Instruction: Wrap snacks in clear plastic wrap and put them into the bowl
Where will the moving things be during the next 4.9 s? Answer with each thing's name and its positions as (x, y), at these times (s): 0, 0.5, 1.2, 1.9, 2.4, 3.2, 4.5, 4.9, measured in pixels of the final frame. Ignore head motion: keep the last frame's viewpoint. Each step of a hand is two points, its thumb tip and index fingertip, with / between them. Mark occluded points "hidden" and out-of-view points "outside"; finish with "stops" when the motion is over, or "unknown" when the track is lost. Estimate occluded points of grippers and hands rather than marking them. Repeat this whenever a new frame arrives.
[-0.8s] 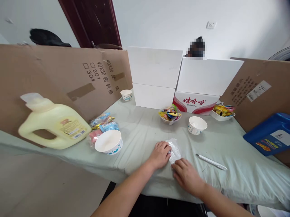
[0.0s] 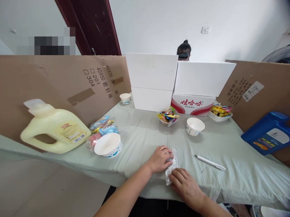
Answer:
clear plastic wrap: (172, 166) (169, 158) (170, 159) (170, 161) (193, 124) hidden hidden hidden
clear plastic wrap: hidden hidden hidden hidden hidden hidden (118, 118) (132, 127)
blue snack packet: (99, 123) (99, 123) (99, 123) (99, 123) (99, 123) (99, 123) (99, 123) (115, 130)
left hand: (172, 163)/(175, 158) (165, 158)/(173, 147) (169, 156)/(171, 153) (161, 153)/(167, 150) (163, 152)/(166, 150) (164, 153)/(167, 151) (123, 122)/(121, 116) (110, 114)/(107, 114)
right hand: (173, 183)/(168, 178) (174, 154)/(170, 152) (174, 153)/(171, 151) (173, 166)/(168, 161) (194, 126)/(192, 125) (188, 132)/(188, 134) unknown

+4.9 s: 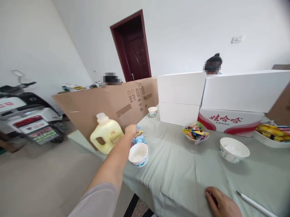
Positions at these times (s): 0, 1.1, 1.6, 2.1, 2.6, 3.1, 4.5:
clear plastic wrap: (158, 140) (199, 179) (205, 184) (213, 190) (218, 202) (208, 191) (210, 192)
blue snack packet: (143, 140) (194, 175) (201, 181) (203, 184) (202, 188) (207, 187) (197, 135)
left hand: (141, 125)/(139, 125) (192, 176)/(192, 167) (199, 183)/(198, 171) (188, 169)/(189, 171) (190, 188)/(200, 186) outside (201, 204)/(197, 179)
right hand: (206, 193)/(206, 194) (218, 184)/(207, 177) (210, 192)/(211, 172) (241, 202)/(239, 203) (247, 189)/(244, 188) (228, 179)/(220, 174) (206, 137)/(198, 133)

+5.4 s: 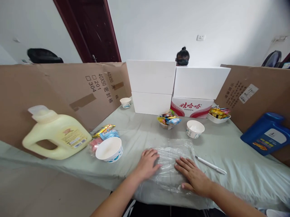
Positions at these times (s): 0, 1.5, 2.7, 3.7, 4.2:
clear plastic wrap: (171, 164) (169, 172) (173, 165) (168, 164) (167, 167)
left hand: (160, 163)/(160, 157) (140, 190)/(147, 190) (155, 156)/(157, 157) (160, 164)/(161, 151) (143, 180)/(150, 174)
right hand: (180, 184)/(174, 166) (199, 180)/(195, 183) (192, 162)/(190, 157) (173, 172)/(174, 155) (190, 189)/(185, 176)

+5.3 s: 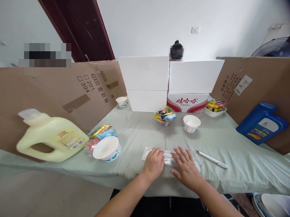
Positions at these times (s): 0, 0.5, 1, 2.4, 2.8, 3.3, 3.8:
clear plastic wrap: (169, 159) (174, 165) (181, 171) (178, 160) (179, 166) (177, 167) (174, 159)
left hand: (161, 155)/(163, 153) (159, 159)/(160, 151) (175, 184)/(184, 180) (173, 156)/(173, 157) (175, 159)/(179, 156) (176, 166)/(181, 156) (170, 161)/(177, 146)
right hand: (173, 168)/(173, 154) (198, 186)/(193, 176) (195, 195)/(190, 200) (185, 146)/(183, 146) (182, 197)/(175, 181) (181, 177)/(176, 177) (176, 154)/(176, 154)

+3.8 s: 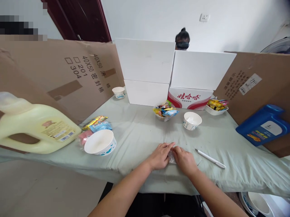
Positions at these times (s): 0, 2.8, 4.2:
blue snack packet: (170, 113) (170, 113) (255, 137)
bowl of assorted snacks: (165, 112) (165, 112) (237, 133)
left hand: (168, 158)/(176, 144) (164, 150)/(167, 148) (166, 149)/(167, 149)
right hand: (175, 151)/(174, 152) (160, 122)/(162, 118) (235, 141)/(236, 143)

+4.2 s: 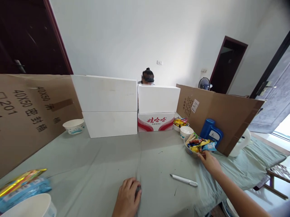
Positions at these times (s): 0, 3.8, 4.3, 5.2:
blue snack packet: (209, 146) hidden (180, 123) hidden
bowl of assorted snacks: (198, 146) hidden (173, 124) (173, 124)
white paper bowl with blue print: (74, 127) (59, 127) (78, 134) (108, 145)
left hand: (139, 190)/(141, 188) (57, 141)/(57, 137) unknown

